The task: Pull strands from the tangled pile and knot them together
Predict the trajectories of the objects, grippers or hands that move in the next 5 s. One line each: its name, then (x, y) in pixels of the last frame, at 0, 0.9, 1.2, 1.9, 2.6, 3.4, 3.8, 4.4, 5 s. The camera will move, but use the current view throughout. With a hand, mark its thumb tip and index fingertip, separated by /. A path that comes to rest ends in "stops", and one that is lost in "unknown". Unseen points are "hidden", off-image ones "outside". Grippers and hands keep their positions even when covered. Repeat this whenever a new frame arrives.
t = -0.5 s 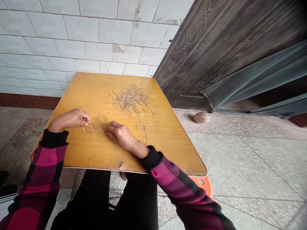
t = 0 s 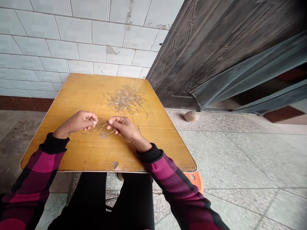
thin tan strand: (104, 127) (110, 116) (110, 121) (114, 144) (116, 144) (109, 123) (107, 122) (102, 122) (101, 120)
left hand: (96, 124)/(96, 124) (107, 121)/(106, 122) (112, 125)/(111, 127) (109, 142)/(108, 141) (111, 143)/(104, 145) (108, 122)/(107, 127) (108, 119)/(108, 123) (101, 111)/(99, 114) (98, 108)/(97, 113)
right hand: (108, 121)/(107, 124) (113, 116)/(112, 118) (112, 122)/(113, 124) (108, 137)/(109, 128) (111, 138)/(109, 132) (110, 124)/(111, 126) (108, 124)/(109, 129) (106, 127)/(107, 132) (107, 130)/(106, 133)

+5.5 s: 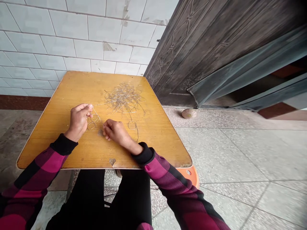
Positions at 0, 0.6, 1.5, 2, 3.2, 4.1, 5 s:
thin tan strand: (97, 116) (96, 115) (111, 132) (111, 131) stops
left hand: (93, 105)/(91, 109) (90, 103)/(88, 107) (110, 121)/(108, 122) (108, 121)/(107, 122) (104, 114)/(104, 118) (104, 115)/(104, 120) (105, 114)/(105, 117)
right hand: (105, 128)/(104, 130) (109, 133)/(105, 128) (109, 118)/(110, 120) (110, 117)/(109, 118) (111, 119)/(112, 119) stops

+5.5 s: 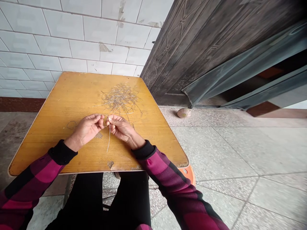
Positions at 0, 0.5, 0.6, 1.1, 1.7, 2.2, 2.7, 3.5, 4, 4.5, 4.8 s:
thin tan strand: (109, 131) (109, 129) (109, 129) (108, 128) (107, 129) (107, 128) (109, 129) (111, 130) (107, 127) (106, 124) (107, 122)
left hand: (101, 117)/(102, 119) (99, 116)/(100, 117) (100, 117)/(100, 118) (101, 118)/(101, 119) (100, 117)/(99, 119) (100, 118)/(100, 120) (103, 120)/(102, 115) (108, 132)/(109, 119) (99, 117)/(98, 123) (99, 118)/(98, 122) (98, 116)/(97, 119)

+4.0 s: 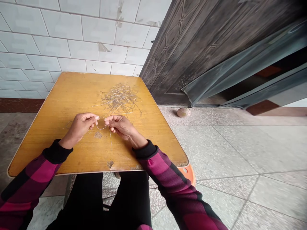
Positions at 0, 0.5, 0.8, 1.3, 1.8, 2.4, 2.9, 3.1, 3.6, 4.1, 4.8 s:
thin tan strand: (106, 127) (106, 124) (106, 121) (108, 132) (109, 131) (108, 130) (109, 130) (109, 130) (108, 130) (109, 129) (131, 132)
left hand: (98, 117)/(98, 123) (99, 118)/(98, 122) (97, 115)/(96, 119) (98, 117)/(98, 120) (97, 117)/(97, 120) (97, 116)/(97, 119) (96, 116)/(96, 119) (96, 115)/(96, 119) (96, 116)/(96, 119) (100, 119)/(100, 122) (102, 123)/(101, 124)
right hand: (104, 123)/(105, 121) (106, 118)/(106, 118) (109, 116)/(109, 118) (107, 126)/(103, 125) (105, 127)/(103, 126) (104, 126)/(102, 125) (105, 126)/(103, 126) (105, 125)/(103, 125) (104, 128)/(101, 125) (103, 121)/(107, 124) (127, 125)/(129, 129)

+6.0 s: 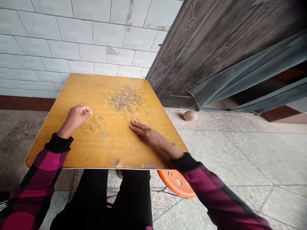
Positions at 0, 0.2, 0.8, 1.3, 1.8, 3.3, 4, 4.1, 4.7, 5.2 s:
thin tan strand: (135, 121) (139, 113) (142, 117) stops
thin tan strand: (98, 120) (98, 120) (96, 120) (96, 110) (108, 111) (108, 120) (111, 126) (111, 127) (111, 126) (111, 120)
thin tan strand: (134, 121) (140, 111) (146, 116) stops
left hand: (90, 112)/(91, 114) (85, 114)/(87, 115) (87, 120)/(87, 124) (94, 112)/(92, 111) (108, 129)/(108, 120) (106, 120)/(105, 118) (107, 128)/(107, 128) (108, 128)/(108, 129) (110, 128)/(111, 128) (108, 124)/(108, 127)
right hand: (136, 133)/(128, 127) (140, 118)/(134, 116) (104, 131)/(98, 128) (102, 126)/(103, 124) (111, 117)/(110, 121) (115, 120)/(112, 120) (112, 122)/(109, 124) (112, 123)/(109, 125) (112, 125)/(112, 128) (115, 116)/(113, 120)

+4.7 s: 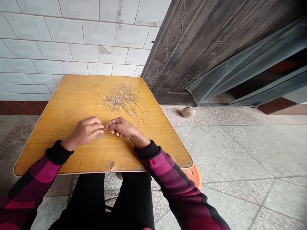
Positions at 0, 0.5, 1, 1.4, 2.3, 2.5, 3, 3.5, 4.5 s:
thin tan strand: (105, 127) (104, 121) (100, 121) (101, 122) (97, 122) (95, 122) (92, 120) (103, 119) (102, 123)
left hand: (102, 130)/(104, 129) (101, 126)/(101, 129) (99, 124)/(98, 129) (100, 122)/(100, 126) (93, 116)/(93, 119) (91, 114)/(91, 117) (82, 108)/(82, 111) (91, 114)/(92, 118) (101, 119)/(101, 123)
right hand: (106, 126)/(106, 129) (107, 117)/(106, 121) (106, 124)/(100, 122) (104, 125)/(102, 123) (100, 128)/(101, 132) (98, 129)/(98, 132) (98, 133)/(98, 135) (125, 116)/(124, 119) (103, 125)/(103, 130)

